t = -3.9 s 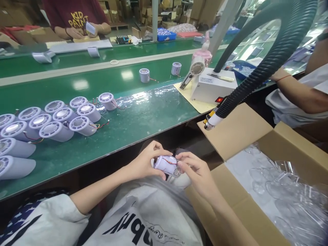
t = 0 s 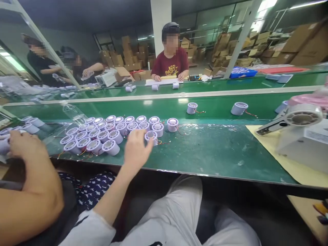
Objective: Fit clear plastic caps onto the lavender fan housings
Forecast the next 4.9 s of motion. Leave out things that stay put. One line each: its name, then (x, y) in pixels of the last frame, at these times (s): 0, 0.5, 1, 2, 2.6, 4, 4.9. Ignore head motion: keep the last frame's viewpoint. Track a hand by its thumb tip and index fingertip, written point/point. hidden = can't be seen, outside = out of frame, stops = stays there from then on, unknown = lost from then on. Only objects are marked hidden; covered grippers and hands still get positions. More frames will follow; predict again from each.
lavender fan housing: (111, 147) (116, 145) (206, 218) (231, 228) (237, 240) (238, 236) outside
clear plastic cap: hidden hidden (244, 240) outside outside outside outside
left hand: (151, 137)/(148, 133) (127, 142)/(114, 144) (230, 212)/(230, 221) outside/(244, 218) outside/(260, 234) outside/(247, 219) outside/(259, 236)

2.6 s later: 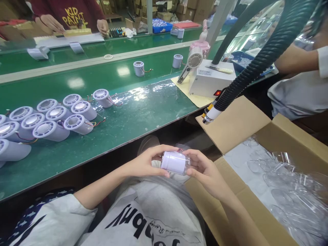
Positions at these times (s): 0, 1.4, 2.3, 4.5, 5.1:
lavender fan housing: (174, 162) (173, 160) (177, 166) (126, 70) (126, 70)
lavender fan housing: (79, 124) (79, 124) (79, 124) (138, 150) (162, 171)
clear plastic cap: (180, 164) (178, 162) (180, 168) (127, 72) (127, 72)
left hand: (172, 180)/(180, 150) (171, 167)/(174, 147) (169, 177)/(180, 152) (134, 134)/(147, 145) (177, 156)/(175, 169)
right hand: (184, 168)/(182, 155) (185, 169)/(178, 165) (180, 178)/(177, 160) (186, 171)/(178, 157) (184, 168)/(172, 157)

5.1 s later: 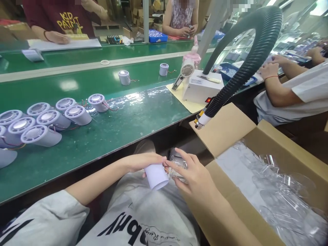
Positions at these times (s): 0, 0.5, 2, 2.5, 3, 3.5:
lavender fan housing: (156, 176) (157, 181) (169, 168) (169, 169) (169, 166) (171, 171)
clear plastic cap: (177, 165) (176, 169) (175, 171) (175, 171) (175, 168) (175, 173)
left hand: (171, 161)/(169, 173) (169, 174)/(167, 177) (166, 186)/(174, 156) (165, 186)/(175, 157) (166, 181)/(172, 156) (165, 187)/(175, 156)
right hand: (178, 172)/(167, 161) (178, 177)/(171, 176) (178, 172)/(176, 161) (182, 159)/(175, 167) (184, 159)/(168, 167) (178, 185)/(175, 160)

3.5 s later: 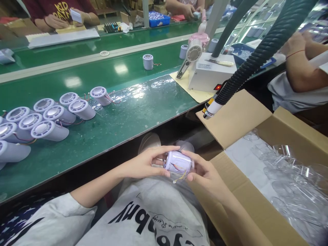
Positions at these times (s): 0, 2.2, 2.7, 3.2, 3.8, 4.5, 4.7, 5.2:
lavender fan housing: (178, 163) hidden (124, 65) stops
lavender fan housing: (82, 109) hidden (73, 107) (122, 134) (167, 151) (172, 156) (173, 158) (174, 158)
clear plastic cap: (182, 165) hidden (157, 58) stops
clear plastic cap: hidden hidden hidden (191, 160) (182, 157) (180, 159) stops

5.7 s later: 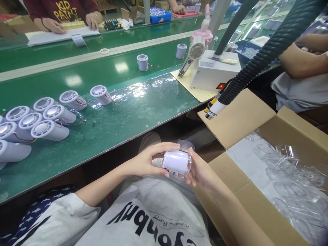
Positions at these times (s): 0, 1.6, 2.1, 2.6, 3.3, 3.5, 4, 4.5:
lavender fan housing: (176, 161) hidden (120, 63) stops
lavender fan housing: (101, 95) (101, 95) (101, 95) (140, 126) (168, 149) (169, 154) (172, 161) (175, 159)
clear plastic cap: (181, 163) hidden (121, 65) stops
clear plastic cap: hidden hidden hidden hidden (182, 155) (182, 161) stops
right hand: (185, 145)/(177, 164) (277, 149)/(280, 145) unknown

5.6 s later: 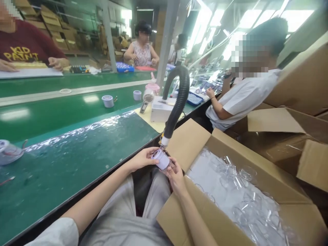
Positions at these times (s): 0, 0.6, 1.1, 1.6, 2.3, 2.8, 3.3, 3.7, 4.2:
lavender fan housing: (161, 159) (150, 167) (147, 197) (146, 205) (142, 207) (142, 211) (139, 211) (141, 211) (143, 216)
clear plastic cap: (165, 163) (156, 169) (151, 200) (151, 207) (146, 209) (146, 212) (145, 214) (144, 212) (146, 217)
left hand: (160, 164)/(163, 150) (147, 182)/(151, 158) (139, 220)/(152, 182) (135, 235)/(150, 189) (137, 229)/(147, 188) (134, 228)/(146, 188) (139, 217)/(144, 196) (130, 231)/(143, 189) (131, 236)/(145, 196)
right hand: (168, 166)/(168, 158) (156, 179)/(159, 165) (156, 194)/(155, 187) (157, 186)/(152, 202) (149, 225)/(146, 199) (148, 223)/(144, 197) (147, 222)/(146, 198) (146, 220)/(143, 195) (148, 227)/(145, 201)

